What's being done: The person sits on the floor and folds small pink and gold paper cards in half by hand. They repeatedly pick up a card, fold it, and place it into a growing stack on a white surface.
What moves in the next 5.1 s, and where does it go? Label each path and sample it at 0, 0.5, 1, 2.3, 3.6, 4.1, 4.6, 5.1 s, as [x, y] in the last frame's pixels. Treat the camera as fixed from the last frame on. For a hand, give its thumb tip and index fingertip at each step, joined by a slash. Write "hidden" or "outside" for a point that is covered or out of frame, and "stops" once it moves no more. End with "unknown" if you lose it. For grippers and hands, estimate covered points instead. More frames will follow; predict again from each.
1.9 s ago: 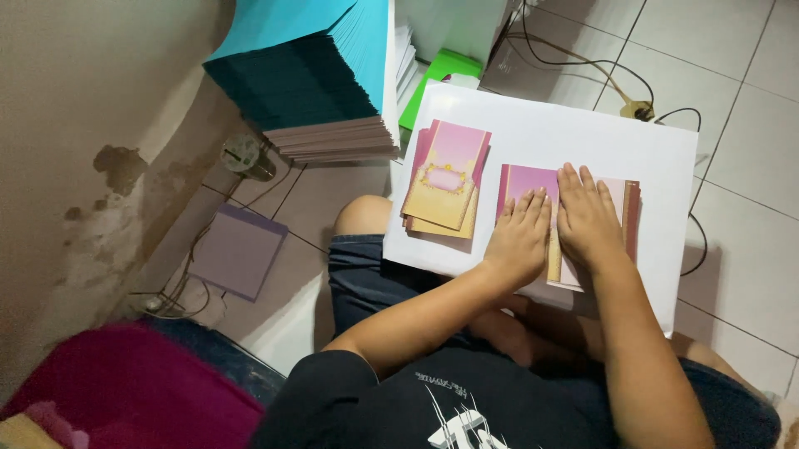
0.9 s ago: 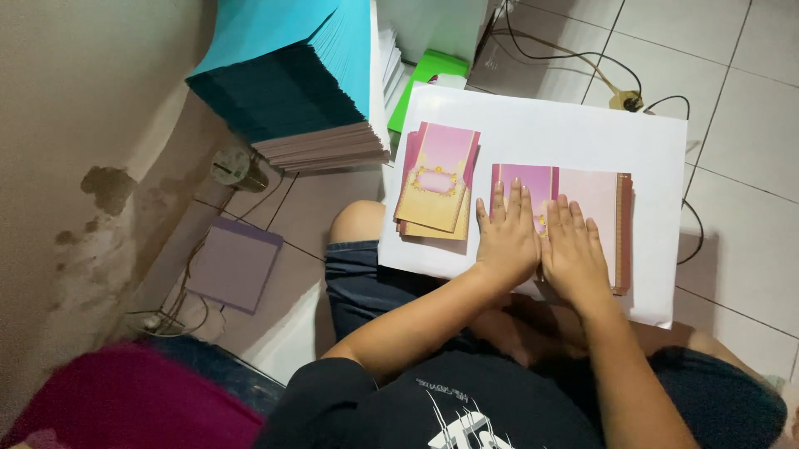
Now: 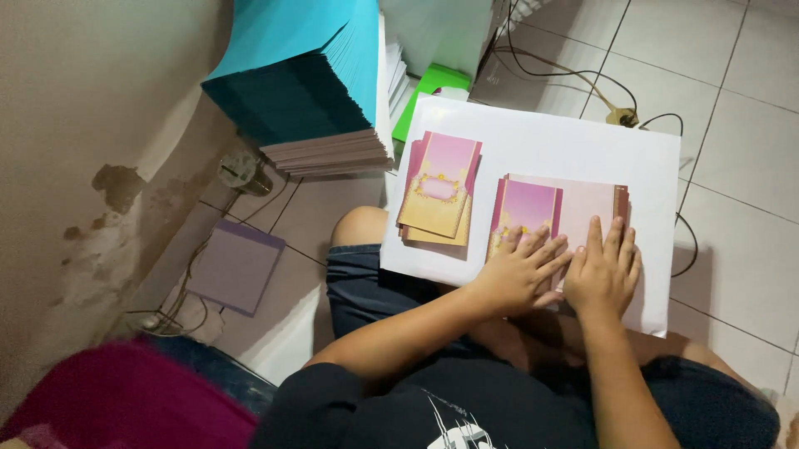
pink and gold paper card: [526, 237] [527, 210] [442, 187] [438, 185] [438, 185] [438, 185] [438, 185] hidden
pink and gold paper card: [582, 237] [582, 237] [582, 237] [541, 222] [524, 228] [523, 228] [517, 244] [445, 186]
left hand: [557, 298]/[571, 252] [516, 281]/[544, 227] [478, 238]/[472, 200] [536, 245]/[553, 226] [528, 241]/[532, 206] [528, 239]/[531, 207] [518, 311]/[547, 275] [462, 230]/[482, 205]
right hand: [581, 250]/[594, 220] [581, 250]/[596, 219] [579, 251]/[595, 220] [556, 277]/[550, 239] [539, 253]/[551, 218] [563, 255]/[574, 224] [570, 253]/[581, 222] [570, 255]/[582, 226]

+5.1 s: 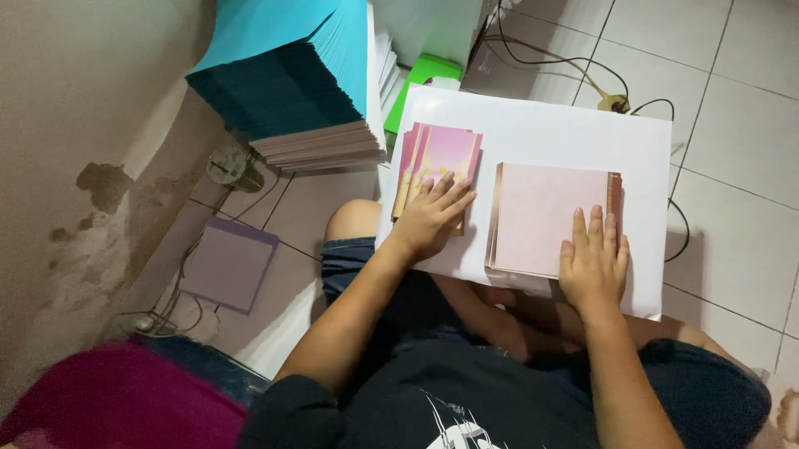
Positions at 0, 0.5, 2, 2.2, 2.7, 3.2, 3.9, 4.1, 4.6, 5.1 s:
pink and gold paper card: [552, 221] [559, 220] [519, 209] [520, 206] [519, 215] [523, 218] [506, 235] [515, 187] [445, 174] [441, 173]
pink and gold paper card: hidden hidden [583, 198] [583, 198] [583, 198] [583, 198] [583, 198] [583, 198] [583, 198] [591, 218]
left hand: [458, 220]/[478, 194] [564, 248]/[575, 212] [539, 219]/[532, 188] [534, 221]/[532, 188] [535, 222]/[533, 190] [536, 226]/[532, 192] [510, 290]/[529, 252] [493, 230]/[506, 211] [486, 230]/[481, 187] [558, 252]/[566, 216]
right hand: [567, 243]/[578, 214] [566, 245]/[583, 211] [542, 272]/[543, 237] [545, 259]/[544, 224] [543, 254]/[548, 216] [542, 216]/[553, 183] [558, 247]/[570, 216] [560, 249]/[572, 217] [558, 248]/[570, 217] [572, 254]/[599, 226]

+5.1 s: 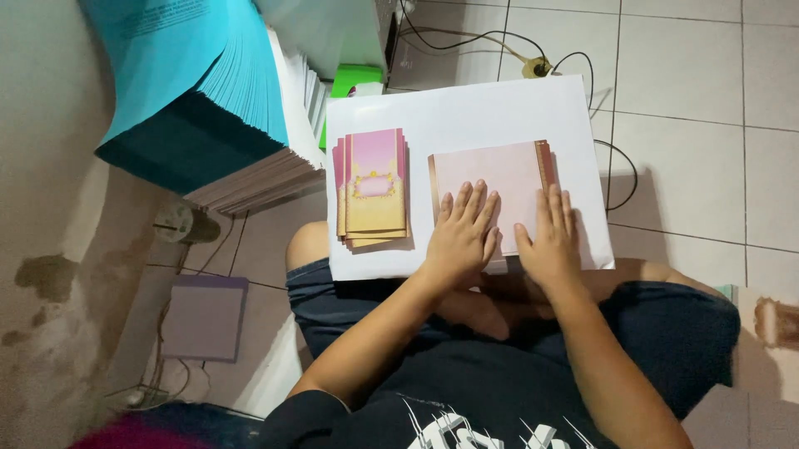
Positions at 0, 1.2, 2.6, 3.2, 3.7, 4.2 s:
pink and gold paper card: [491, 201] [442, 207] [447, 204] [450, 208] [405, 215] [363, 182]
left hand: [497, 231]/[496, 195] [472, 202]/[465, 172] [471, 210]/[464, 177] [473, 209]/[467, 175] [421, 239]/[429, 215] [412, 219]/[397, 185]
right hand: [516, 227]/[535, 194] [490, 247]/[482, 212] [485, 223]/[483, 187] [498, 233]/[509, 199] [515, 224]/[531, 189] [515, 222]/[533, 189]

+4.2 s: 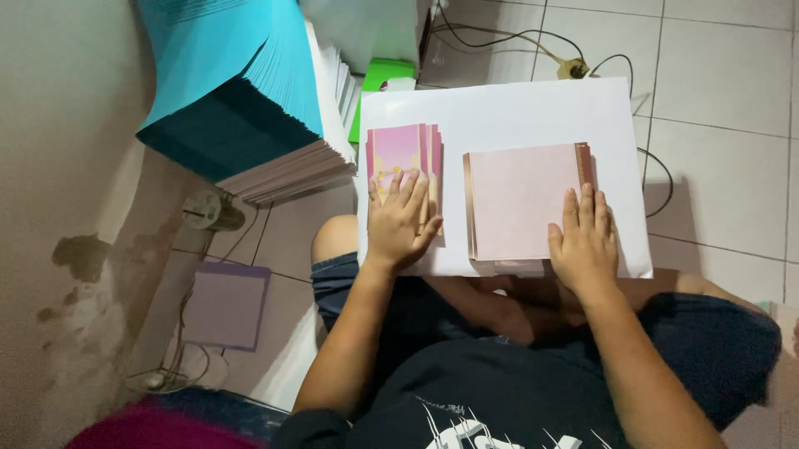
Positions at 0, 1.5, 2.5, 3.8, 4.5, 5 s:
pink and gold paper card: [524, 202] [519, 196] [485, 208] [484, 211] [467, 216] [403, 183]
left hand: [445, 219]/[431, 183] [519, 209]/[530, 194] [499, 212]/[504, 174] [503, 216]/[495, 183] [485, 277]/[487, 227] [452, 231]/[436, 189]
right hand: [550, 226]/[569, 194] [533, 254]/[525, 216] [512, 235]/[513, 198] [507, 213]/[510, 176] [533, 238]/[526, 204] [530, 239]/[527, 204]

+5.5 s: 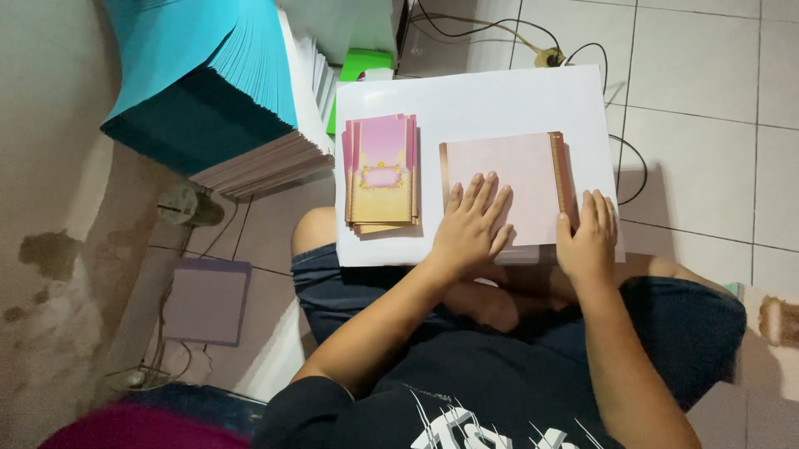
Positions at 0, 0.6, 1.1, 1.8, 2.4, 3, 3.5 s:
pink and gold paper card: [504, 191] [489, 186] [466, 197] [464, 195] [465, 194] [468, 195] [457, 222]
left hand: [511, 229]/[508, 189] [492, 221]/[497, 192] [489, 204]/[482, 172] [484, 204]/[480, 171] [483, 204]/[478, 171] [486, 204]/[480, 171] [479, 267]/[497, 234]
right hand: [560, 217]/[579, 193] [506, 231]/[498, 221] [506, 239]/[497, 205] [508, 230]/[497, 193] [502, 212]/[496, 177] [501, 184]/[506, 154] [530, 192]/[537, 165]

